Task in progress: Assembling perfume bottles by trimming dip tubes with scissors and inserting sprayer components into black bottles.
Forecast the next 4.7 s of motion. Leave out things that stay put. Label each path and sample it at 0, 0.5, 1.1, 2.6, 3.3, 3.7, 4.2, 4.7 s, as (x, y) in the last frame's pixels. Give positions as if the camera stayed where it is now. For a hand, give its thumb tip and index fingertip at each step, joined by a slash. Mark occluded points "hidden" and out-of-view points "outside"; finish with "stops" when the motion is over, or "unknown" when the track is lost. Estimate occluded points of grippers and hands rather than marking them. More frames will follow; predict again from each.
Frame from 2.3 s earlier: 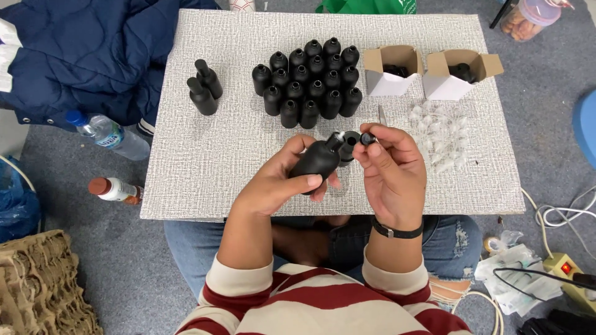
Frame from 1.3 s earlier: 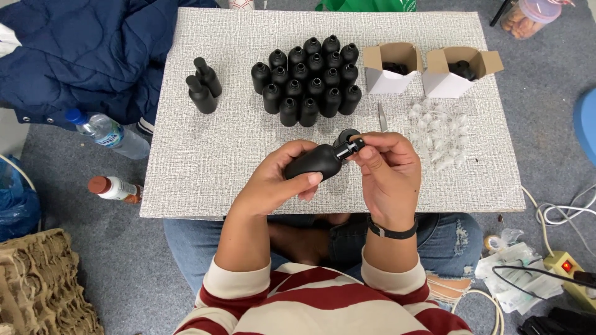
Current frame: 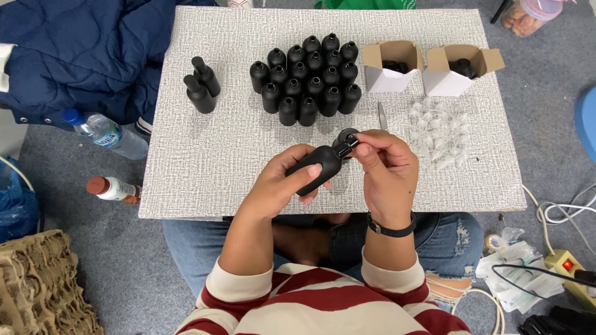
matte black perfume bottle: (315, 168) (312, 168) (315, 171) (316, 176) (331, 170) (333, 171) (342, 182) (342, 171)
glossy black sprayer head: (346, 145) (344, 145) (342, 146) (341, 154) (354, 147) (351, 139) (361, 151) (351, 137)
left hand: (315, 167)/(325, 164) (316, 166)/(324, 160) (314, 164)/(326, 164) (316, 171)/(326, 170) (332, 170)/(340, 154) (317, 152)/(345, 158) (324, 162)/(358, 165) (327, 172)/(346, 156)
right hand: (363, 143)/(361, 137) (357, 145)/(357, 138) (351, 148)/(351, 141) (365, 140)/(346, 151) (371, 149)/(362, 138) (358, 151)/(348, 141) (370, 153)/(356, 156) (370, 159)/(355, 143)

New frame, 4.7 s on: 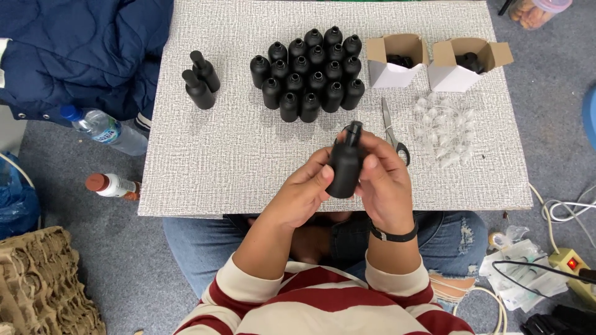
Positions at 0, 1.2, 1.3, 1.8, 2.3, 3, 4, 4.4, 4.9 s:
matte black perfume bottle: (344, 168) (358, 158) (359, 160) (369, 155) (369, 158) (367, 155) stops
glossy black sprayer head: (353, 134) (336, 140) (335, 141) (336, 143) (335, 145) (330, 143) (322, 140) stops
left hand: (328, 170)/(348, 154) (324, 142)/(329, 121) (325, 142)/(330, 124) (322, 143)/(327, 127) (322, 148)/(324, 132) (319, 145)/(319, 129) (310, 143)/(312, 128) stops
right hand: (372, 157)/(357, 140) (365, 157)/(354, 127) (363, 162)/(360, 130) (354, 167)/(372, 131) (347, 174)/(377, 139) (352, 172)/(383, 137) (357, 171)/(387, 134) (360, 170)/(390, 139) (354, 171)/(385, 152)

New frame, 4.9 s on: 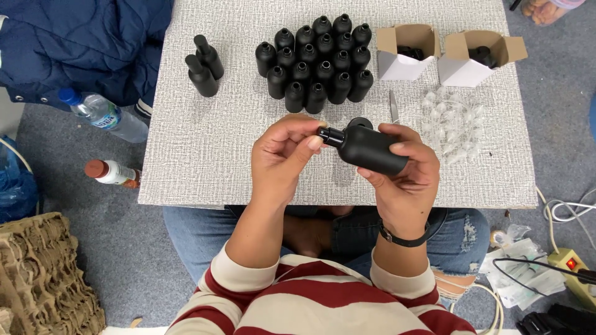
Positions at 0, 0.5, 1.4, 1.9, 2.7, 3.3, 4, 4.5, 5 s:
matte black perfume bottle: (372, 151) (369, 149) (347, 149) (341, 151) (349, 147) (341, 142) (303, 143) (297, 141) (294, 140)
glossy black sprayer head: (331, 137) (330, 137) (333, 113) (347, 111) (357, 107) (334, 103) (306, 135) (302, 116) (297, 114)
left hand: (319, 138)/(320, 123) (319, 138)/(318, 123) (325, 135)/(332, 105) (335, 154)/(341, 110) (336, 160)/(337, 124) (333, 153)/(331, 120) (322, 155)/(312, 123) (285, 131)/(308, 131) (282, 126)/(308, 129)
right hand: (360, 167)/(393, 149) (365, 165)/(397, 142) (320, 175)/(342, 168) (320, 178)/(360, 142) (322, 166)/(368, 124) (326, 157)/(360, 122) (419, 103)/(436, 83) (541, 22)/(552, 12) (472, 57)/(478, 48)

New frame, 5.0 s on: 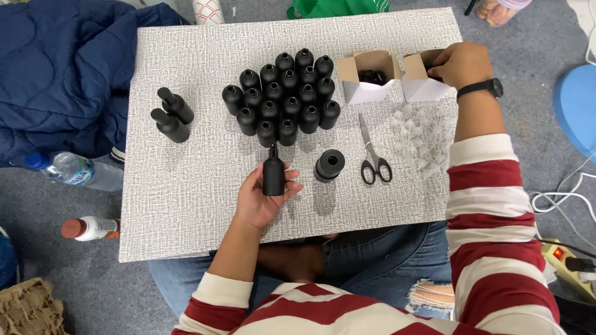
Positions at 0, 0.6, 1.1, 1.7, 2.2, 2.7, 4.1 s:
matte black perfume bottle: (273, 176) (273, 175) (278, 184) (296, 209) (301, 212) (284, 204) (294, 214)
glossy black sprayer head: (273, 151) (274, 150) (284, 156) (328, 192) hidden hidden hidden
black cylindrical bottle cap: hidden (445, 87) (381, 143) (348, 185) (337, 195) (328, 203) (339, 204)
left hand: (259, 164)/(285, 164) (261, 164)/(284, 163) (274, 182)/(274, 171) (293, 212)/(298, 191) (285, 196)/(304, 198) (264, 187)/(276, 195) (287, 208)/(290, 231)
right hand: (435, 73)/(439, 64) (446, 94)/(456, 76) (390, 153)/(394, 135) (356, 191)/(359, 172) (346, 198)/(346, 180) (328, 212)/(331, 194) (337, 207)/(334, 191)

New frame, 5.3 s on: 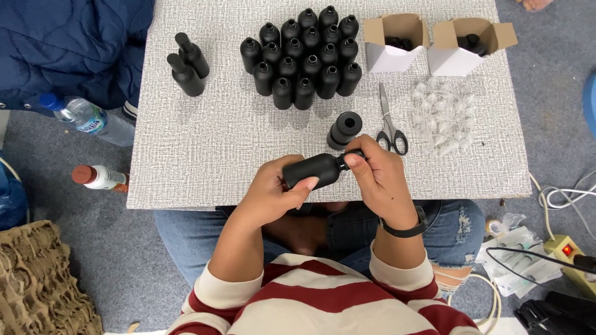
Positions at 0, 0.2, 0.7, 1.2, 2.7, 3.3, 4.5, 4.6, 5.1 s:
matte black perfume bottle: (312, 172) (312, 172) (327, 160) (331, 177) (329, 174) (335, 175) (336, 180) (337, 173) (320, 188)
black cylindrical bottle cap: (354, 157) (354, 156) (351, 131) (331, 137) (328, 138) (331, 139) (345, 147) (344, 147) (355, 172)
left hand: (309, 179)/(311, 182) (313, 180)/(311, 177) (297, 161)/(313, 159) (337, 147)/(345, 118) (318, 132)/(343, 115) (330, 131)/(348, 144) (316, 155)/(345, 124) (317, 168)/(338, 142) (309, 170)/(320, 195)
right hand: (351, 150)/(344, 158) (351, 147)/(343, 156) (321, 164)/(324, 143) (327, 179)/(322, 162) (332, 171)/(317, 160) (329, 171)/(323, 155) (352, 178)/(329, 166) (342, 184)/(331, 156) (329, 202)/(353, 150)

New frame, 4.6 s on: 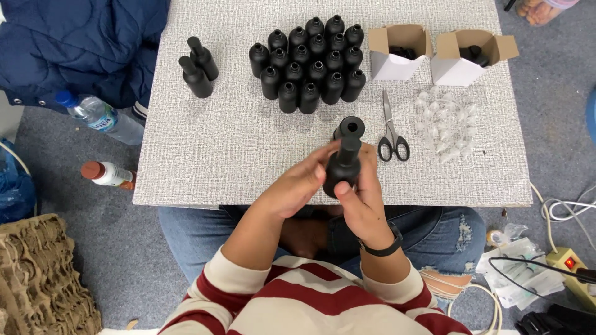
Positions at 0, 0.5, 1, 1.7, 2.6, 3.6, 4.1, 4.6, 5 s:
matte black perfume bottle: (342, 173) (324, 188) (331, 217) (321, 217) (328, 171) (360, 107) (379, 105) (388, 110) (388, 105)
black cylindrical bottle cap: (349, 148) (359, 173) (369, 209) (355, 213) (363, 163) (374, 56) (379, 64) (376, 72) (362, 75)
left hand: (322, 167)/(343, 144) (314, 171)/(323, 196) (321, 213)/(331, 233) (317, 197)/(311, 233) (331, 189)/(309, 178) (345, 111)/(361, 103) (374, 119)/(363, 68) (382, 117)/(365, 53) (373, 110)/(356, 56)
right hand: (346, 183)/(336, 156) (333, 201)/(357, 151) (350, 197)/(361, 208) (349, 194)/(354, 211) (363, 136)/(352, 164) (342, 146)/(382, 69) (366, 142)/(398, 73) (377, 148)/(406, 96) (381, 139)/(407, 97)

